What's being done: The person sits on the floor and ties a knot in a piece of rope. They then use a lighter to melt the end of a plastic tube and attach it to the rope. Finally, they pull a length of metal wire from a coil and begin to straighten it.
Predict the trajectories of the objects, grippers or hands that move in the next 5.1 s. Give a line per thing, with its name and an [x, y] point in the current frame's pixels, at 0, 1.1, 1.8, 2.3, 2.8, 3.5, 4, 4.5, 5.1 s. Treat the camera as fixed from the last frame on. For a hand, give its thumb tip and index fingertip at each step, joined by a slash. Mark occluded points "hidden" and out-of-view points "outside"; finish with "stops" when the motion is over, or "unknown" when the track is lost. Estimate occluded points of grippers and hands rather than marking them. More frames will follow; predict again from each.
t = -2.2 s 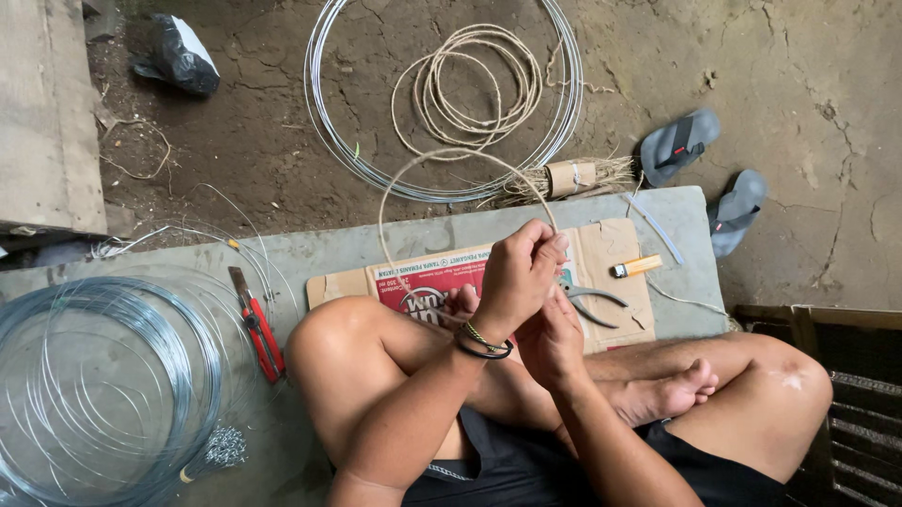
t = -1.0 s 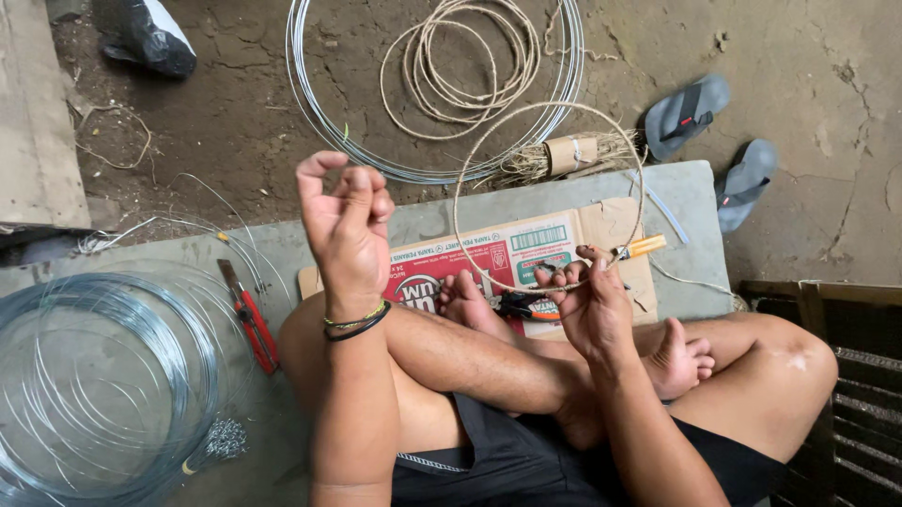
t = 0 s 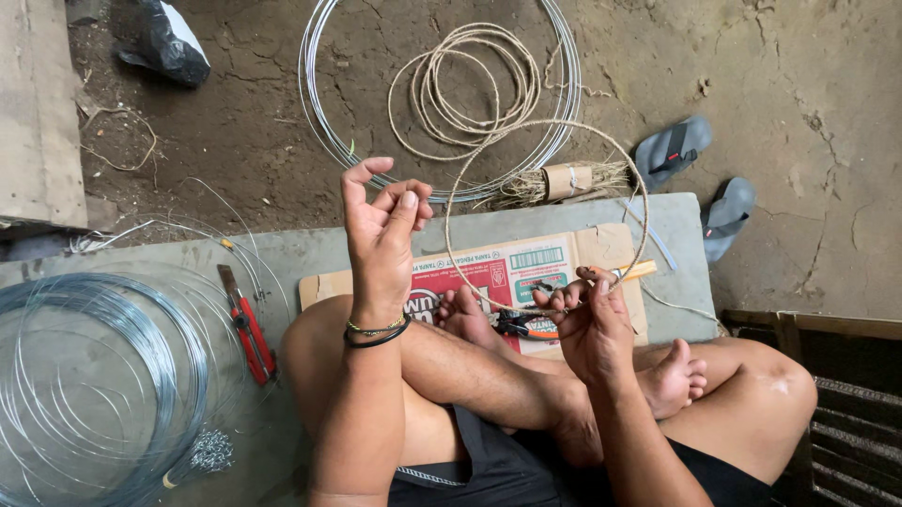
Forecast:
tan rope ring: [547, 215] [511, 84] [478, 120] stops
left hand: [412, 192]/[387, 164] [388, 172]/[361, 148] [468, 205]/[438, 157] [488, 206]/[484, 188] [522, 212]/[521, 198] [520, 222]/[520, 207] [521, 224]/[519, 211] [499, 208]/[496, 201] [363, 375]/[368, 368]
right hand: [604, 284]/[587, 271] [543, 144]/[535, 151] [552, 429]/[560, 421] unknown

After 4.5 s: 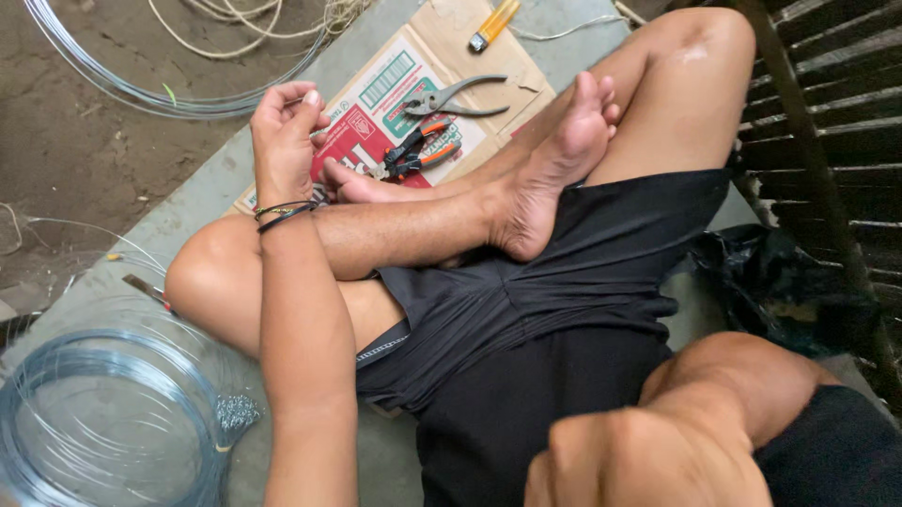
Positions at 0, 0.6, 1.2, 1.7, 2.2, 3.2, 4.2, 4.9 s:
red utility knife: [149, 293] [149, 293] [149, 293] [149, 293] [149, 293] [124, 376] [152, 338] [150, 285]
left hand: [316, 108]/[313, 102] [192, 346]/[192, 338] [210, 466]/[198, 466] [100, 201]/[79, 204] [246, 420]/[228, 420] [132, 378]/[125, 383] [208, 323]/[159, 337] [214, 254]/[191, 257]

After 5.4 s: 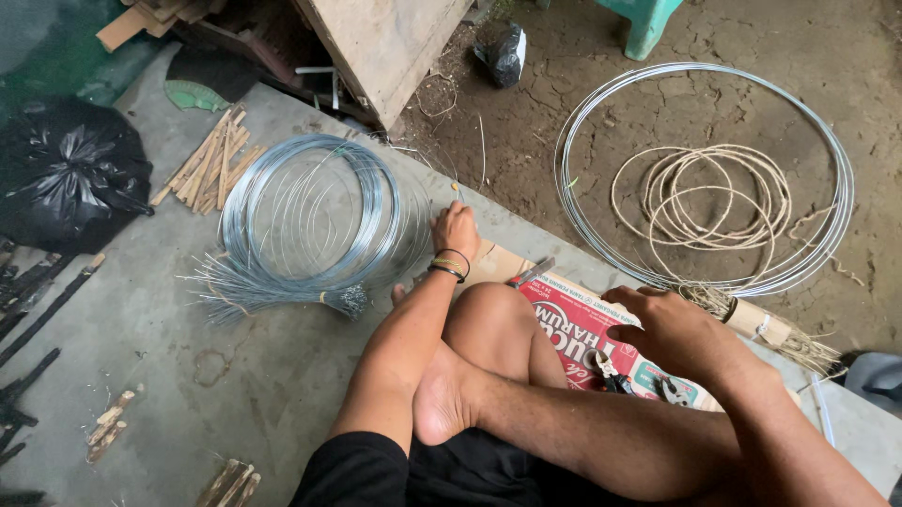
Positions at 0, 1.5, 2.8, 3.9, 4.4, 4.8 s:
long thin metal wire: [434, 208] [417, 228] [400, 196] [506, 172] [524, 117] [492, 147]
left hand: [474, 226]/[473, 219] [378, 237]/[363, 235] [527, 280]/[521, 273] [364, 173]/[344, 169] [378, 100]/[370, 110] [492, 141]/[478, 135]
right hand: [607, 332]/[600, 291] [738, 216]/[704, 230] [571, 303]/[585, 228] [456, 280]/[443, 283] [400, 292]/[389, 315] [528, 282]/[527, 222]

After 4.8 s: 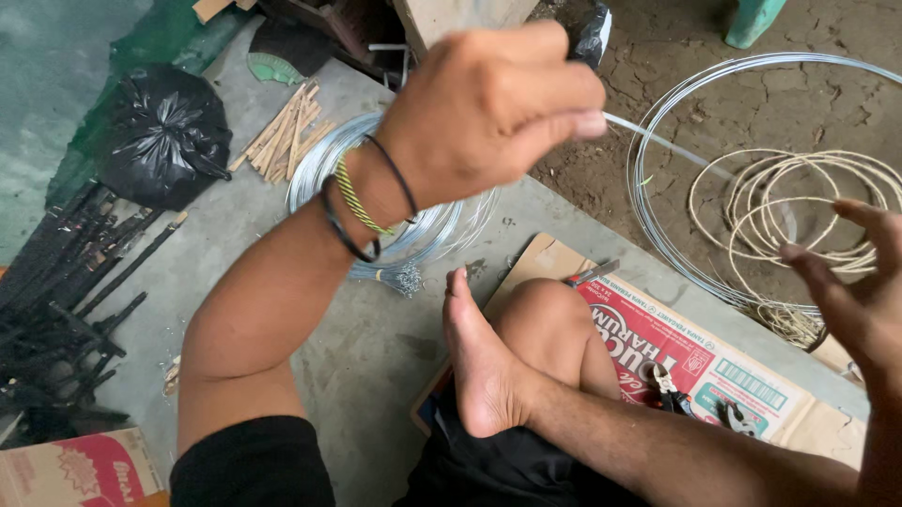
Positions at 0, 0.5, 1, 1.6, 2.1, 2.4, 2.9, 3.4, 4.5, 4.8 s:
long thin metal wire: [648, 135] [697, 213] [663, 196] [659, 205] [618, 199] [619, 196] [594, 239] [486, 227] [480, 221] [496, 206]
bluish steel wire coil: [378, 194] [378, 194] [391, 185] [406, 181] [401, 190] stops
bundle of short cut wires: [374, 273] [374, 273] [374, 273] [374, 273] [301, 240] [263, 250] [268, 325] [302, 343] [317, 320] [317, 320]
left hand: [592, 123]/[577, 115] [637, 165]/[664, 120] [495, 213]/[487, 198] [495, 232]/[491, 212] [390, 284]/[401, 262] [344, 287]/[350, 262] [342, 359]/[376, 328] [356, 359]/[358, 339] [253, 190]/[263, 185] [254, 183]/[254, 170]
right hand: [603, 281]/[604, 215] [843, 282]/[829, 267] outside [753, 237]/[759, 240] [552, 216]/[539, 226] [454, 259]/[437, 275] [445, 254]/[431, 274] [444, 258]/[427, 272] [449, 258]/[435, 273] [442, 253]/[435, 275]

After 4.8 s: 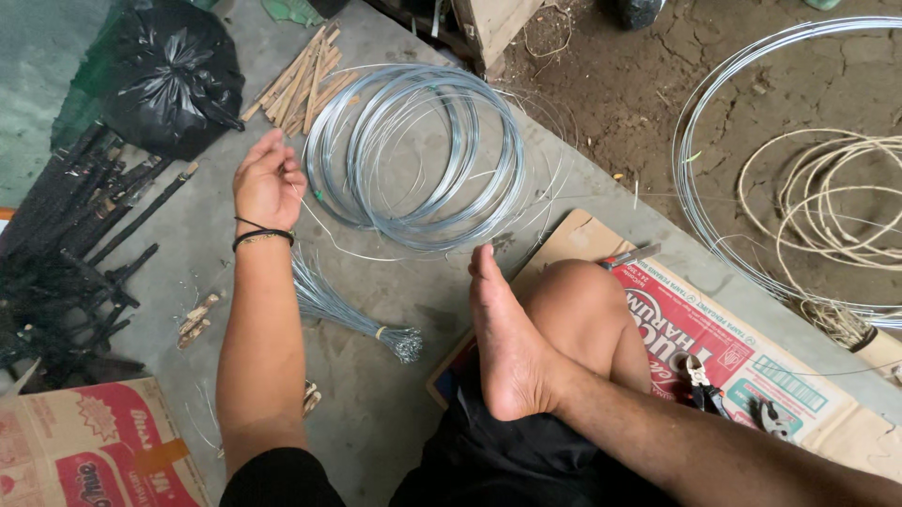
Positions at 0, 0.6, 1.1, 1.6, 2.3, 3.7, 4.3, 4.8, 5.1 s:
long thin metal wire: [543, 190] [578, 197] [566, 195] [545, 104] [565, 73] [629, 127] [569, 194] [549, 136] [527, 116]
left hand: [280, 147]/[280, 133] [452, 241]/[454, 218] [486, 203]/[504, 219] [413, 51]/[481, 112] [436, 55]/[491, 122] [496, 172]/[514, 184] [426, 233]/[420, 229] [274, 106]/[263, 120] [197, 78]/[190, 96]
right hand: [489, 249]/[472, 263] [493, 256]/[469, 262] [493, 265]/[462, 270] [502, 257]/[480, 266] [510, 257]/[485, 262] [547, 268]/[542, 233] [730, 195]/[715, 187] [784, 181]/[770, 177] [769, 173]/[758, 172]

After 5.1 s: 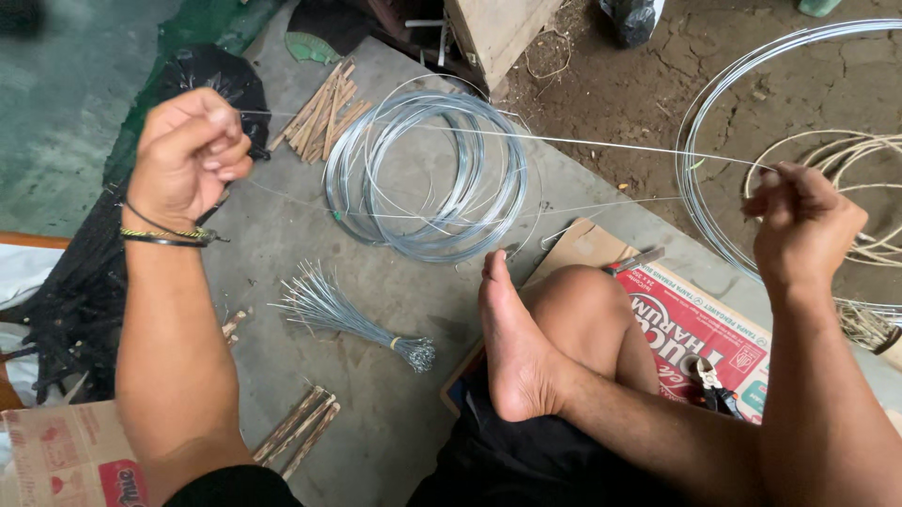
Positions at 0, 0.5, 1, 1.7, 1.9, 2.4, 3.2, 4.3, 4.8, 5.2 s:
long thin metal wire: [521, 137] [580, 167] [554, 264] [547, 225] [580, 262] [534, 152] [517, 114] [493, 127] [570, 165] [630, 216]
left hand: [233, 115]/[226, 130] [545, 248]/[544, 238] [497, 281]/[495, 278] [513, 220]/[513, 221] [556, 261]/[551, 252] [506, 194]/[507, 192] [431, 118]/[442, 132] [462, 164]/[458, 157] [494, 195]/[490, 189] [563, 148]/[578, 155]
right hand: [767, 183]/[756, 183] [589, 286]/[615, 209] [660, 276]/[651, 272] [700, 259]/[714, 199] [579, 302]/[584, 257] [515, 264]/[493, 269] [515, 266]/[498, 264] [513, 261]/[489, 266] [541, 262]/[523, 251] [718, 299]/[709, 283]

